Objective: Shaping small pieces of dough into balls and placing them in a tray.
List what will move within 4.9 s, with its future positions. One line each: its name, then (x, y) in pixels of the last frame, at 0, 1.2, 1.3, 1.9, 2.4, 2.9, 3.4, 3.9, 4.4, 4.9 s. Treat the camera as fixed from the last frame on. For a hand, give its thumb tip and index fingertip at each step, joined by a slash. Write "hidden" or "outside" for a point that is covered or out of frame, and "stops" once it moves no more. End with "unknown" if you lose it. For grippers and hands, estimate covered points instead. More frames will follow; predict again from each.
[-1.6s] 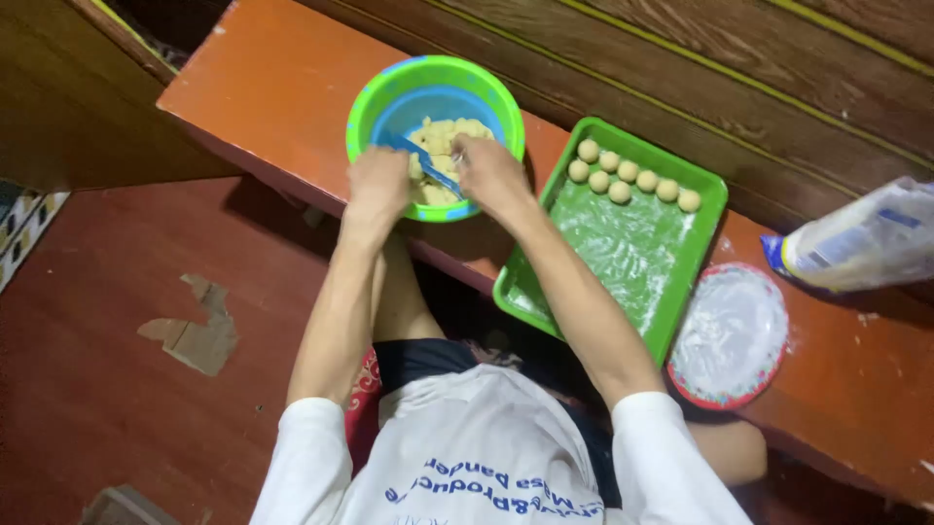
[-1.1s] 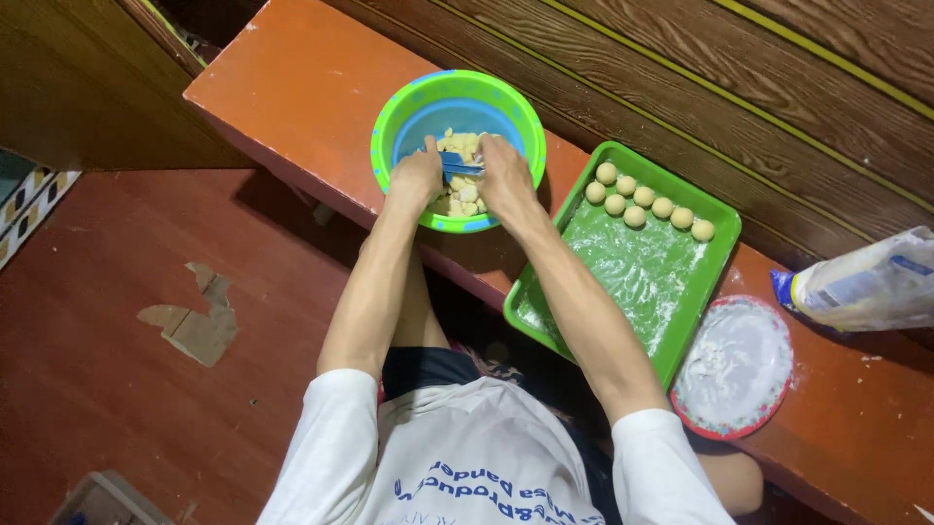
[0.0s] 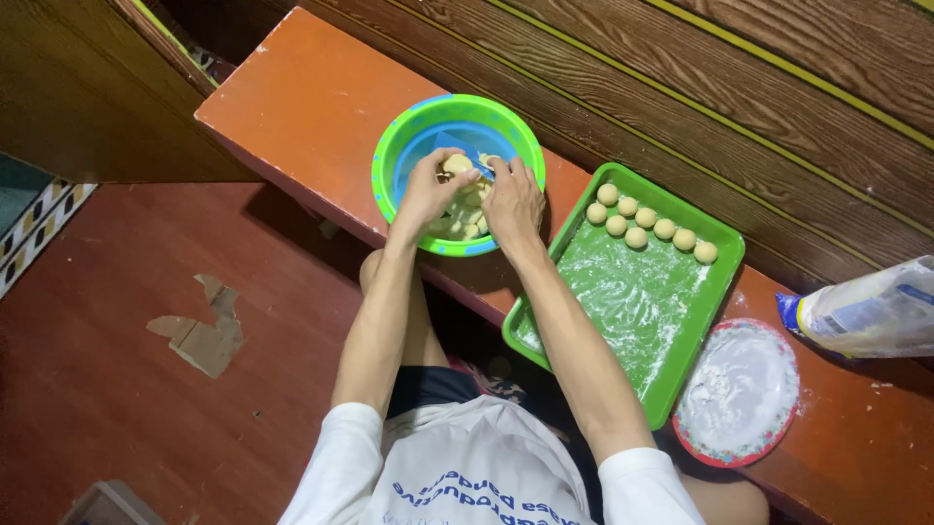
blue plastic spatula: (486, 168) (471, 146) stops
small piece of dough: (457, 165) (465, 176) (466, 175) (439, 174) (446, 176) (498, 203) (584, 283) (602, 279) (580, 264) (600, 274)
left hand: (478, 172)/(462, 154) (476, 180)/(473, 180) (469, 182)/(467, 187) (434, 153)/(444, 156) (449, 150)/(452, 179) (502, 175)/(506, 185) (579, 232)/(575, 276) (618, 295)/(616, 268) (586, 265)/(594, 256) (598, 274)/(599, 259)
right hand: (500, 181)/(490, 165) (482, 183)/(475, 164) (478, 188)/(474, 173) (479, 196)/(481, 191) (474, 187)/(479, 171) (526, 229)/(529, 201) (585, 302)/(601, 281) (607, 297)/(622, 280) (672, 307)/(655, 308) (560, 183)/(576, 154)

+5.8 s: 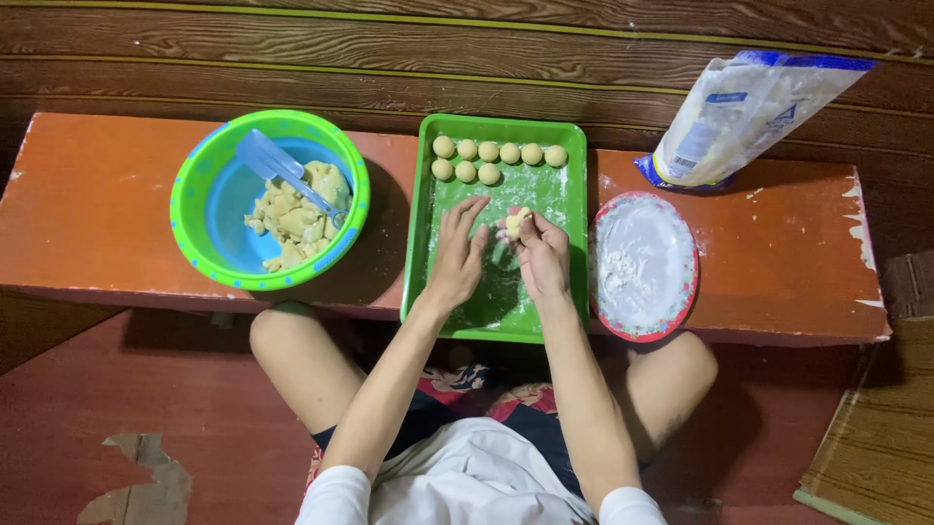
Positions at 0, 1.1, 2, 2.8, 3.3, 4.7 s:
small piece of dough: (517, 223) (483, 229) (503, 231) (519, 234) (530, 233) (476, 234)
left hand: (484, 227)/(492, 196) (468, 220)/(488, 209) (472, 226)/(499, 215) (465, 223)/(478, 219) (469, 225)/(481, 221) (478, 239)/(484, 218)
right hand: (522, 215)/(512, 206) (474, 236)/(491, 207) (480, 236)/(497, 203) (517, 223)/(514, 209) (520, 224)/(511, 236) (484, 249)/(490, 202)

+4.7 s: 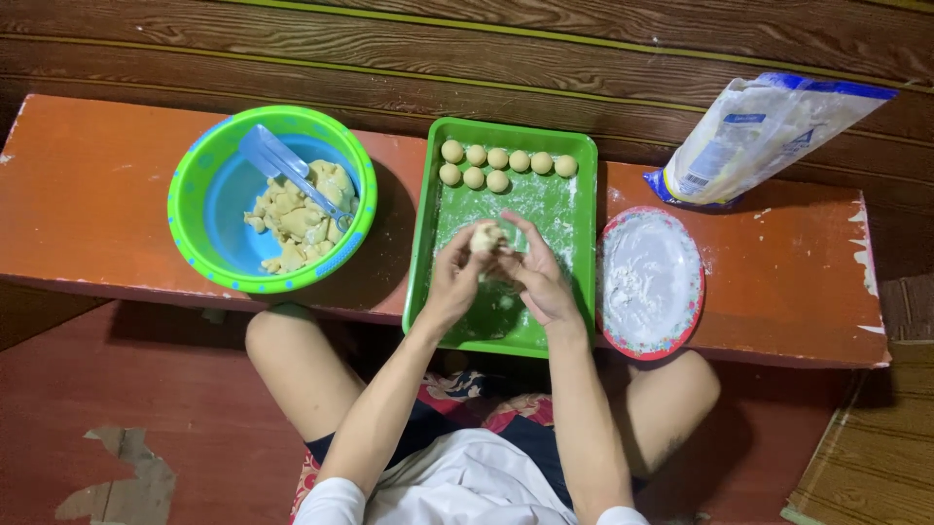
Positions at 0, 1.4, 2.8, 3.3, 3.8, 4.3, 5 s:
small piece of dough: (487, 239) (526, 245) (462, 238) (528, 244) (540, 236) stops
left hand: (491, 245)/(497, 223) (527, 272)/(507, 214) (467, 230)/(480, 252) (487, 240)/(488, 203) (493, 238)/(496, 218) (493, 240)/(500, 223) (496, 251)/(503, 220)
right hand: (496, 255)/(503, 207) (526, 234)/(523, 212) (517, 229)/(498, 225) (525, 234)/(508, 238) (539, 234)/(528, 229) (537, 233)/(533, 215) (551, 228)/(525, 228)

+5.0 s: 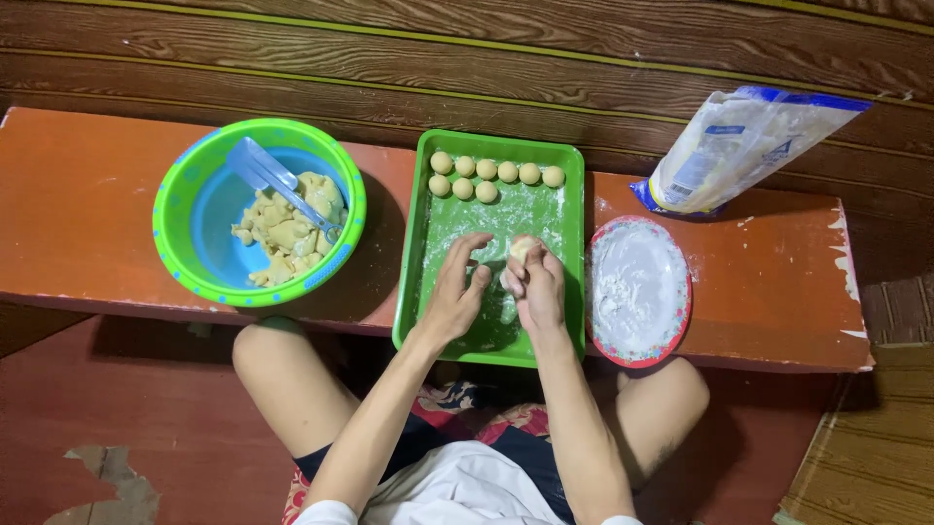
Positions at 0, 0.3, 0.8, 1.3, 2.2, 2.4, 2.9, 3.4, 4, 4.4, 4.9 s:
small piece of dough: (522, 248) (494, 263) (486, 260) (499, 261) (521, 263) hidden hidden hidden (498, 252) (492, 276) (486, 301)
left hand: (487, 265)/(493, 234) (502, 277)/(504, 238) (491, 261)/(507, 254) (498, 247)/(505, 200) (523, 264)/(526, 232) (519, 247)/(533, 211) (498, 222)/(514, 190) (503, 232)/(512, 199) (504, 214)/(501, 173) (478, 230)/(482, 216) (470, 245)/(486, 257)
right hand: (540, 241)/(515, 241) (504, 248)/(492, 242) (500, 247)/(493, 233) (513, 273)/(503, 219) (524, 228)/(540, 184) (521, 232)/(534, 189) (531, 214)/(542, 173) (499, 243)/(507, 201) (491, 255)/(516, 213) (463, 256)/(477, 212) (540, 201)/(546, 192)

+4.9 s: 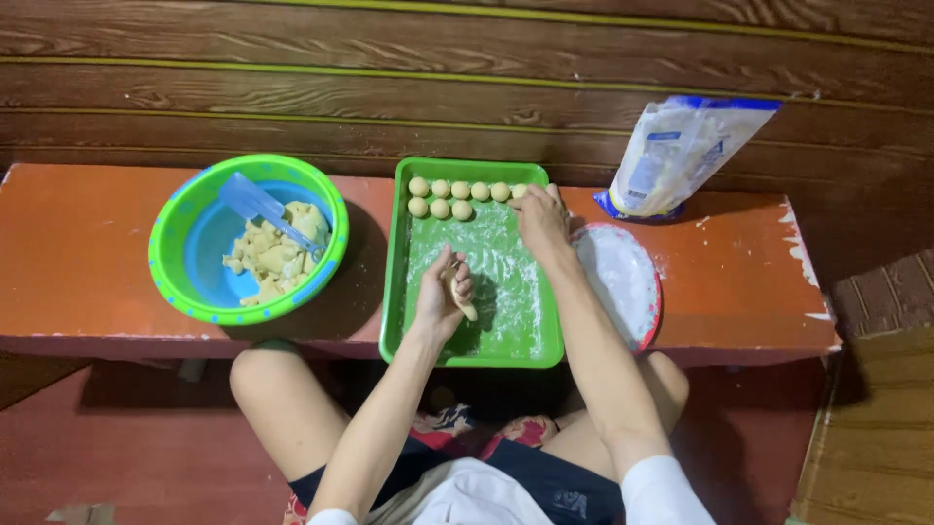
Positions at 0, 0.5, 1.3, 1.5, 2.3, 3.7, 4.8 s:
small piece of dough: (461, 296) (465, 285) (454, 282) (458, 290) (424, 261) (435, 268) (425, 269)
left hand: (443, 244)/(459, 255) (449, 235)/(462, 240) (439, 240)/(448, 252) (444, 251)/(434, 240) (401, 227)/(407, 225) (431, 235)/(435, 231) (414, 234)/(423, 224)
right hand: (507, 207)/(512, 198) (507, 208)/(512, 207) (541, 229)/(539, 226) (516, 228)/(528, 201) (493, 229)/(486, 228) (516, 283)/(518, 284) (542, 253)/(537, 247)

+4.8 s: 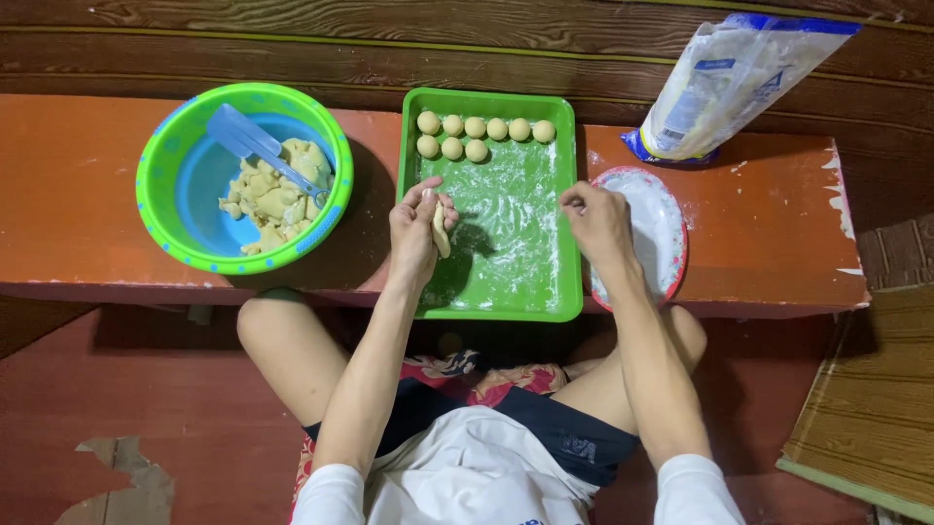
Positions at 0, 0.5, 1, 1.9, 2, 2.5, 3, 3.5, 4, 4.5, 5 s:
small piece of dough: (439, 227) (439, 228) (443, 228) (443, 217) (446, 221) (448, 221) (451, 216) (480, 202) (520, 194) hidden hidden
left hand: (427, 189)/(437, 178) (425, 189)/(434, 179) (428, 188)/(437, 180) (435, 186)/(440, 183) (441, 187)/(442, 182) (446, 196)/(445, 187) (435, 188)/(433, 184) (486, 216)/(470, 184) (532, 243)/(535, 215) (500, 182)/(496, 148) (468, 220)/(481, 162)
right hand: (566, 210)/(560, 204) (556, 215)/(548, 216) (488, 185)/(481, 179) (455, 194)/(454, 195) (449, 197)/(453, 196) (444, 207)/(451, 186) (453, 211)/(452, 199) (490, 188)/(492, 178) (536, 177)/(506, 180) (511, 207)/(509, 190) (494, 221)/(501, 168)

